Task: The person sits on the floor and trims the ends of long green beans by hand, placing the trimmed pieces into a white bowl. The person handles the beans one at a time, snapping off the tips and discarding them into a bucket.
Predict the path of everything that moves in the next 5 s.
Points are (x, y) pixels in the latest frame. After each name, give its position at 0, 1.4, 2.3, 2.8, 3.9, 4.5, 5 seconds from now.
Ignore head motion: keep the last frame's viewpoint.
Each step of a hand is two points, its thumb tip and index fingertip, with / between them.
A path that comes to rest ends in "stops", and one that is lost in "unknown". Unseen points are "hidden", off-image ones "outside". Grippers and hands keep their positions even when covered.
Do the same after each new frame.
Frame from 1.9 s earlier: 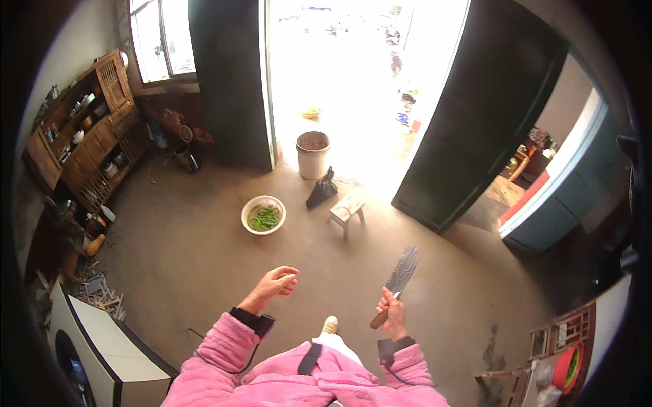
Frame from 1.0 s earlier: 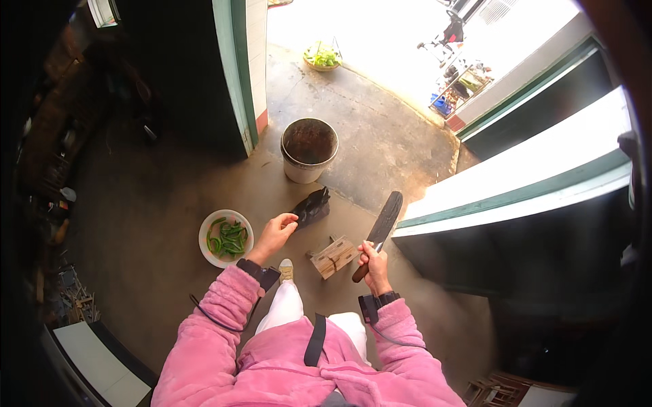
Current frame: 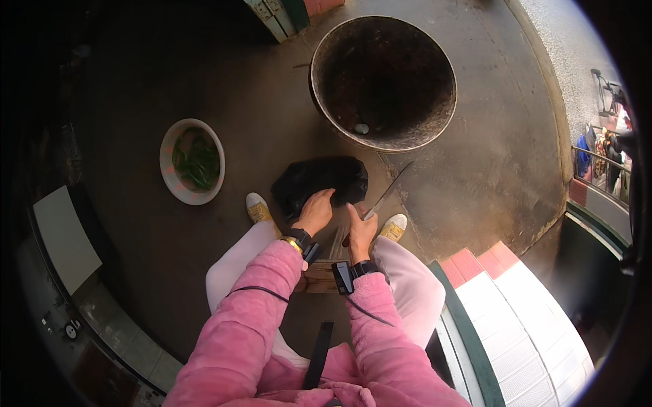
cleaver with wooden handle: (381, 199) (425, 177) (386, 174) (404, 186) (404, 193) (401, 190) (352, 164)
black plastic bag: (319, 183) (340, 169) (334, 178) (339, 178) (306, 146) (291, 146) (291, 146)
yellow mesh bag: hidden (334, 160) (355, 181) (355, 184) (329, 169) (322, 161) (320, 168)
bunch of long green beans: hidden (336, 161) (357, 181) (355, 185) (334, 171) (327, 164) (323, 170)
left hand: (326, 201)/(332, 194) (317, 166)/(320, 151) (338, 193)/(349, 179) (306, 192)/(308, 170) (306, 169)/(304, 164) (284, 156)/(284, 156) (301, 151)/(302, 157)
right hand: (352, 206)/(366, 207) (402, 184)/(406, 185) (358, 181)/(372, 189) (383, 182)/(384, 183) (392, 184)/(394, 188) (366, 206)/(370, 209) (343, 200)/(349, 198)

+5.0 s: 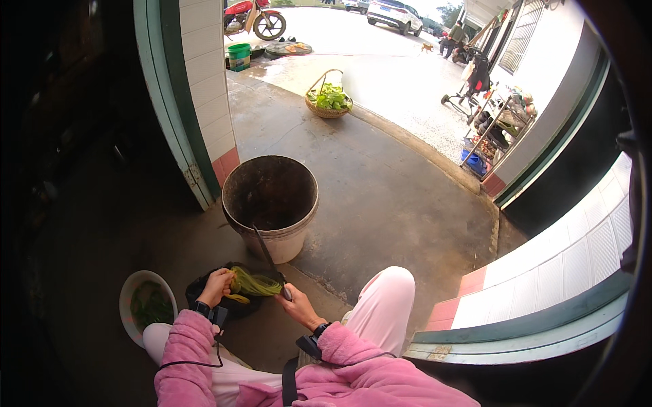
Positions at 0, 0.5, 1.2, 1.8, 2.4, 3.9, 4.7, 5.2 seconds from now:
cleaver with wooden handle: (270, 260) (258, 275) (236, 312) (225, 311) (261, 296) (289, 287) hidden hidden
yellow mesh bag: (252, 283) (234, 293) (239, 293) (238, 296) (220, 297) (231, 285) (206, 288) (207, 259)
bunch of long green beans: (255, 284) (239, 294) (249, 290) (243, 295) (228, 296) (234, 282) (214, 293) (215, 268)
left hand: (232, 272)/(234, 277) (208, 289)/(204, 284) (196, 299)/(197, 304) (200, 292)/(200, 295) (196, 297)/(195, 298) (215, 291)/(219, 291) (140, 258)/(145, 250) (214, 284)/(219, 262)
right hand: (276, 294)/(282, 293) (268, 297)/(274, 301) (249, 318)/(251, 322) (234, 321)/(236, 324) (261, 301)/(257, 287) (272, 294)/(273, 281) (238, 297)/(232, 291) (213, 262)/(212, 254)

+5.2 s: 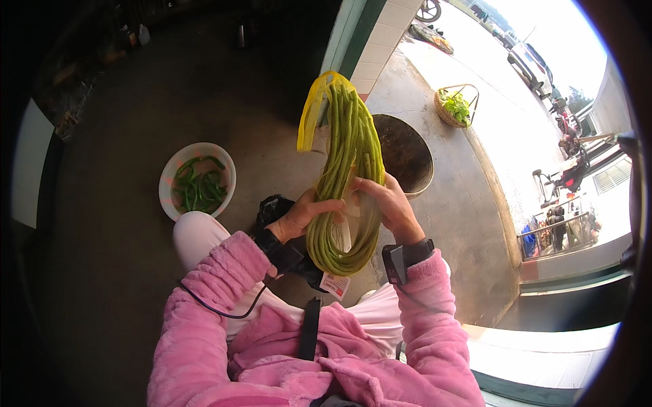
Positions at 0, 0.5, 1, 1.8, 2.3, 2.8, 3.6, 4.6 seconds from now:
yellow mesh bag: (343, 173) (343, 248) (299, 249) (308, 236) (325, 221) (314, 231) (465, 190) hidden
bunch of long green beans: (344, 185) (349, 254) (309, 251) (315, 236) (317, 229) (322, 233) (335, 249) (312, 252)
left hand: (335, 199)/(341, 182) (345, 251)/(352, 252) (309, 242)/(317, 245) (279, 227)/(300, 242) (280, 223)/(303, 230) (290, 221)/(318, 228) (313, 234)/(318, 237) (291, 235)/(291, 240)
right hand: (357, 180)/(353, 172) (387, 234)/(373, 219) (339, 252)/(323, 223) (323, 222)/(316, 213) (335, 208)/(331, 199) (385, 202)/(386, 198) (582, 103)/(578, 92) (355, 212)/(354, 208)

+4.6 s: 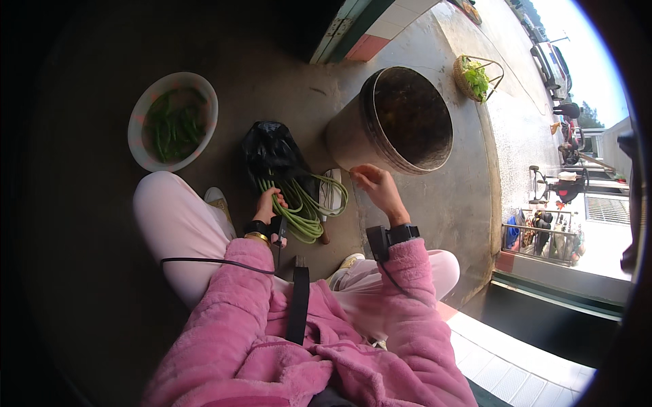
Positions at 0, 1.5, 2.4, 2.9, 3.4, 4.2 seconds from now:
black plastic bag: (275, 160) (293, 152) (298, 191) (307, 168) stops
bunch of long green beans: (298, 209) (295, 203) (427, 146) (312, 146) (299, 165) (298, 164)
left hand: (277, 187)/(276, 193) (297, 197)/(295, 201) (317, 76)/(311, 53) (304, 153)/(301, 146) (279, 184)/(279, 182) (283, 158)/(278, 141)
right hand: (358, 177)/(356, 171) (312, 174)/(314, 149) (299, 215)/(298, 211) (289, 209)/(287, 197) (296, 217)/(292, 210) (309, 187)/(303, 190)

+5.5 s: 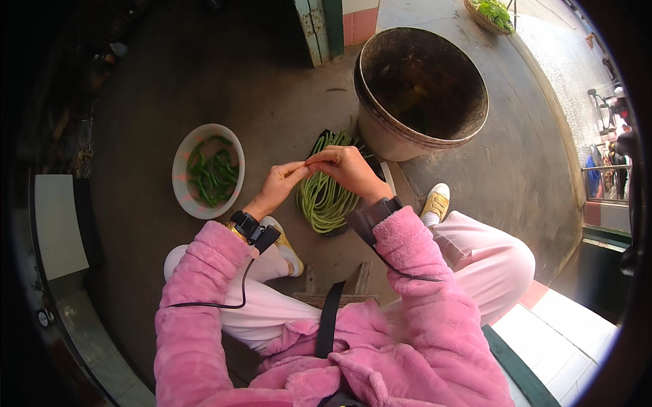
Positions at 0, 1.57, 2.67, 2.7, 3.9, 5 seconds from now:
single long green bean: (308, 169) (220, 180) (244, 180) (244, 179) (283, 175) (275, 179)
left hand: (306, 170)/(313, 168) (125, 152)/(129, 143) (232, 140)/(246, 137) (232, 139)/(245, 137) (291, 165)/(303, 161) (280, 153)/(292, 150)
right hand: (317, 166)/(312, 162) (285, 205)/(284, 197) (267, 279)/(259, 274) (271, 280)/(261, 273) (296, 167)/(289, 158) (288, 154)/(285, 146)

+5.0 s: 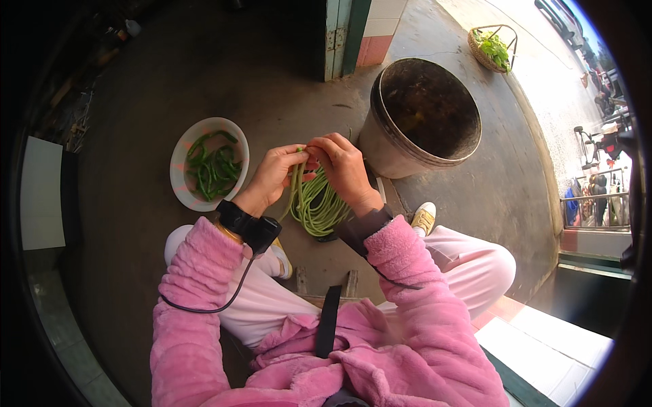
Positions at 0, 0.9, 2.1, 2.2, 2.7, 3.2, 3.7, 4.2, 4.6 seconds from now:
single long green bean: (297, 173) (275, 153) (285, 168) (295, 167) (312, 166) (309, 167) (296, 171) (252, 148) (246, 150)
single long green bean: hidden hidden (329, 173) (324, 173) (335, 174) (325, 178) (318, 176) (288, 169) (290, 156)
left hand: (305, 150)/(315, 150) (270, 109)/(284, 110) (306, 151)/(307, 145) (314, 154)/(318, 148) (331, 166)/(339, 172) (326, 168)/(335, 167) (307, 137)/(319, 137) (229, 104)/(246, 106) (202, 109)/(212, 110)
right hand: (315, 152)/(314, 144) (418, 110)/(421, 96) (323, 196)/(323, 188) (321, 198)/(320, 189) (347, 162)/(340, 150) (338, 167)/(336, 160) (354, 178)/(349, 173) (327, 214)/(322, 211) (350, 179)/(345, 185)

